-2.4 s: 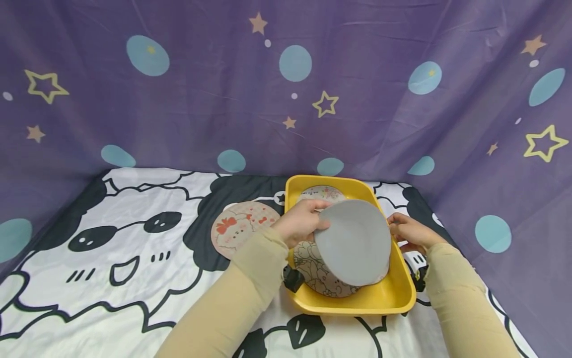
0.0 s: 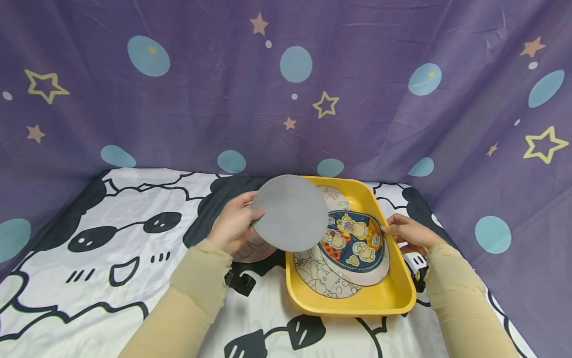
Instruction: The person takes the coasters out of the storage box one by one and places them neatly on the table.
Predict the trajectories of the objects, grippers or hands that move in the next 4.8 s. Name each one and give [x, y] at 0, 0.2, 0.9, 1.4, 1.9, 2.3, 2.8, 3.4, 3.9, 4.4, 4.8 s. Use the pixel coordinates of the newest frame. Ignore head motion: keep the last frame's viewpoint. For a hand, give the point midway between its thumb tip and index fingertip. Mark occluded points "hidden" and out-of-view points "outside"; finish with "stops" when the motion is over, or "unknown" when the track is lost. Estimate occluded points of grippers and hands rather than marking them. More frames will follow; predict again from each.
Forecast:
plain gray round coaster: [290, 213] [283, 214] [266, 210] [250, 206] [236, 202] [227, 200] [216, 199] [202, 197] [194, 198] [184, 199] [178, 201]
left hand: [259, 201] [252, 202] [234, 204] [218, 202] [203, 201] [195, 201] [185, 202] [172, 201] [166, 204] [156, 207] [151, 209]

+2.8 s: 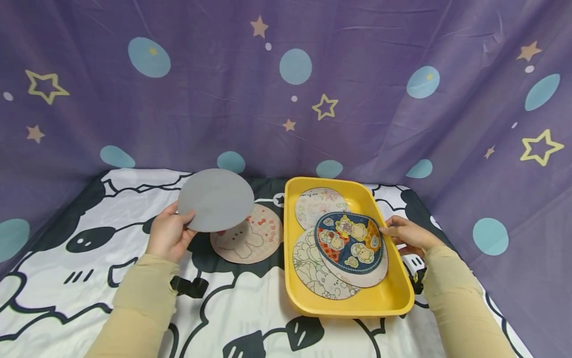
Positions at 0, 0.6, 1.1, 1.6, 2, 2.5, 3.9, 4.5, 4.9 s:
plain gray round coaster: [215, 200] [202, 198] [193, 199] [183, 200] [178, 202] [177, 208] [178, 222] stops
left hand: [185, 203] [171, 202] [165, 204] [155, 208] [150, 210] [148, 214] [151, 226] [147, 220] [145, 214]

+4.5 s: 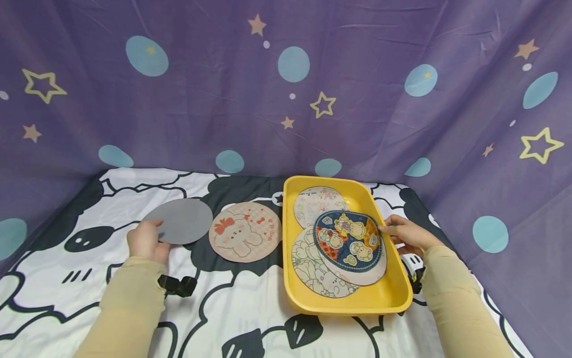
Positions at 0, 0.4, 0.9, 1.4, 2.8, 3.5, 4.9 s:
left hand: [145, 219] [143, 213] [146, 207] [152, 200] [186, 180] [210, 171] [269, 168]

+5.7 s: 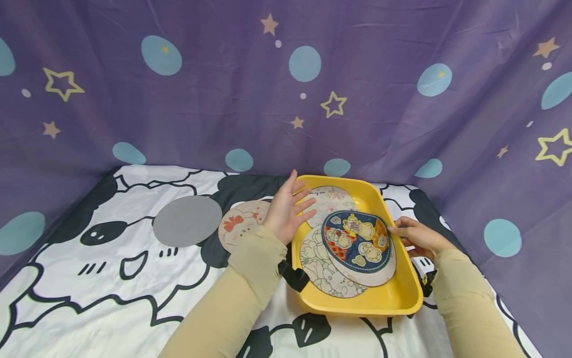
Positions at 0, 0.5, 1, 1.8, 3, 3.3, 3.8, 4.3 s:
left hand: [295, 176] [302, 183] [310, 190] [318, 202] [316, 219] [318, 221] [326, 224] [328, 230]

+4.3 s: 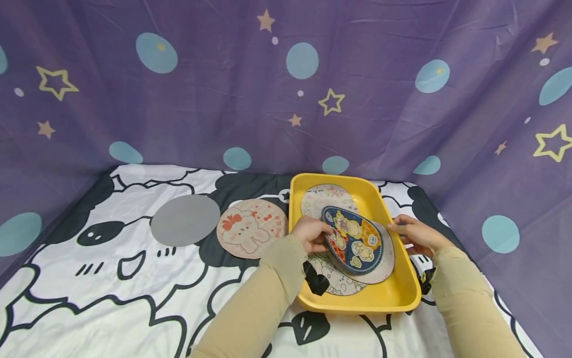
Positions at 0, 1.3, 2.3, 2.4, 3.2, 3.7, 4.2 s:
blue cartoon-print coaster: [352, 240] [353, 238] [345, 229] [348, 226] [337, 202] [320, 195] [308, 194]
left hand: [327, 228] [335, 224] [331, 217] [333, 214] [316, 194] [296, 189] [279, 186]

